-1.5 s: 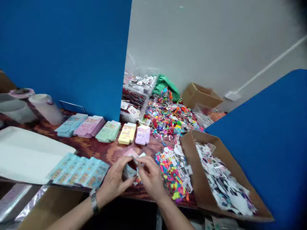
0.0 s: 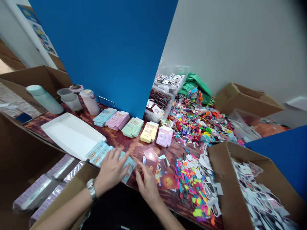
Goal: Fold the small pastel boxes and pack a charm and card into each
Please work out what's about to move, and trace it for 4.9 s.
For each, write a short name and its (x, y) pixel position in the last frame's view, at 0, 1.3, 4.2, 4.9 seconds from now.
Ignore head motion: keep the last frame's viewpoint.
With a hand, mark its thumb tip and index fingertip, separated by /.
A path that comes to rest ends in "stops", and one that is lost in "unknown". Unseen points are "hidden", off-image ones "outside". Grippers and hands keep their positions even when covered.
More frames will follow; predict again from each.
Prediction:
light blue box: (129, 169) (135, 153) hidden hidden
row of light blue boxes: (103, 155) (122, 154) (57, 125) (57, 125)
pink printed box: hidden hidden (116, 113) (113, 153)
left hand: (126, 161)/(129, 149) (118, 167)/(123, 152) (81, 126)/(71, 111) (115, 160)/(112, 143)
right hand: (138, 172)/(136, 162) (131, 166)/(127, 154) (117, 112)/(116, 109) (114, 161)/(111, 152)

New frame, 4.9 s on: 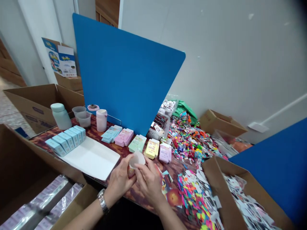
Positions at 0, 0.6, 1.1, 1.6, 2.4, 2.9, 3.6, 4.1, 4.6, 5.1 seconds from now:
pink printed box: (136, 163) (147, 178) (141, 171) (139, 170) (154, 175) (158, 178) (165, 181) (169, 184) (164, 181) (161, 181)
small picture card: hidden hidden hidden (153, 177) (165, 170) (161, 177) (168, 180) hidden hidden hidden
pink and orange charm: hidden hidden hidden hidden hidden hidden (188, 189) (177, 181) (170, 179) (167, 179)
left hand: (135, 171)/(134, 154) (147, 184)/(145, 161) (139, 178)/(142, 160) (146, 179)/(139, 160) (159, 183)/(153, 168) (162, 185)/(156, 170) (168, 189)/(164, 172) (168, 189)/(169, 175) (168, 189)/(164, 170) (161, 188)/(161, 169)
right hand: (139, 169)/(136, 161) (153, 177)/(149, 173) (148, 173)/(146, 163) (154, 188)/(156, 170) (171, 174)/(167, 169) (203, 178)/(198, 176) (191, 191)/(191, 193) (178, 184)/(177, 181) (187, 163)/(184, 161) (181, 149)/(183, 145)

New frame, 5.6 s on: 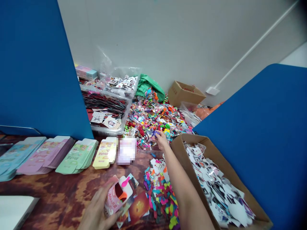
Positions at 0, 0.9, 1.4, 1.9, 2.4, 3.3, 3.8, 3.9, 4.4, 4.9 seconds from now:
pink printed box: (115, 198) (112, 198) (110, 188) (105, 195) (95, 203) (98, 205) (100, 208) (100, 211) (97, 210) (96, 208)
purple charm: hidden (153, 137) (125, 179) (112, 186) hidden hidden hidden hidden hidden hidden
left hand: (118, 206)/(115, 180) (117, 204)/(112, 180) (117, 197)/(110, 177) (115, 201)/(106, 181) (107, 204)/(98, 181) (108, 207)/(98, 182) (109, 212)/(102, 186) (109, 213)/(103, 190) (106, 212)/(95, 185) (102, 210)/(92, 186)

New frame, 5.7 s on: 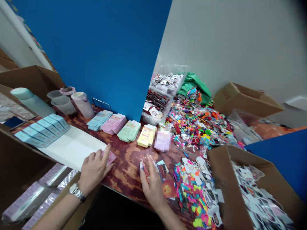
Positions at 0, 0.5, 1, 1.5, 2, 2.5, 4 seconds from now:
pink printed box: (109, 157) (100, 160) stops
pink printed box: (113, 123) (114, 121) (120, 120) (143, 154) (145, 158) (149, 159) (139, 161)
left hand: (113, 162)/(110, 146) (120, 125)/(110, 115) (125, 128)/(112, 113) (140, 162)/(143, 147) (143, 166)/(143, 144) (146, 167)/(149, 147) (141, 167)/(139, 153)
right hand: (143, 172)/(147, 156) (142, 175)/(142, 161) (144, 169)/(143, 155) (149, 161)/(146, 151) (152, 159)/(147, 154) (155, 161)/(156, 150) (164, 166)/(157, 160)

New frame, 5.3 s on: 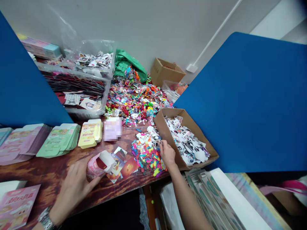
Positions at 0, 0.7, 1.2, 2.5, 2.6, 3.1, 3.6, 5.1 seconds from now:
pink printed box: (97, 165) (105, 167) (112, 165) (103, 161) (103, 162) (101, 161) (99, 157) (84, 168)
dark red card: (101, 164) (108, 165) hidden (105, 157) (105, 157) (103, 157) hidden hidden
small colorful charm: hidden (154, 156) (116, 159) hidden hidden hidden hidden hidden
round white charm: hidden hidden hidden (134, 116) (133, 121) (130, 119) (96, 144) hidden
left hand: (100, 173)/(95, 156) (107, 175)/(102, 159) (111, 172)/(110, 157) (106, 166)/(99, 149) (106, 166)/(99, 150) (105, 166)/(97, 150) (105, 161)/(94, 145) (90, 173)/(77, 154)
right hand: (160, 145)/(159, 143) (154, 155)/(154, 158) (118, 161)/(116, 163) (136, 115)/(135, 114) (134, 119)/(133, 118) (130, 119)/(129, 117) (100, 145)/(94, 139) (94, 171)/(84, 159)

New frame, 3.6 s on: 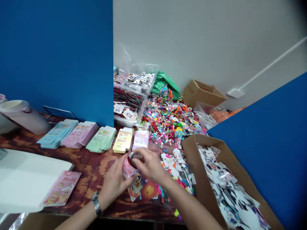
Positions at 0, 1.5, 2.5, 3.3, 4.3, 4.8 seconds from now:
pink printed box: (129, 167) (120, 176) (64, 199) stops
pink printed box: hidden (74, 135) (76, 132) (96, 165) (107, 177) (108, 175)
left hand: (132, 173)/(127, 154) (120, 181)/(118, 160) (87, 133)/(75, 125) (105, 168)/(102, 150) (112, 176)/(112, 154) (116, 181)/(110, 157)
right hand: (136, 158)/(133, 151) (127, 183)/(123, 168) (114, 188)/(108, 180) (109, 168)/(104, 160) (120, 172)/(117, 161) (126, 179)/(129, 169)

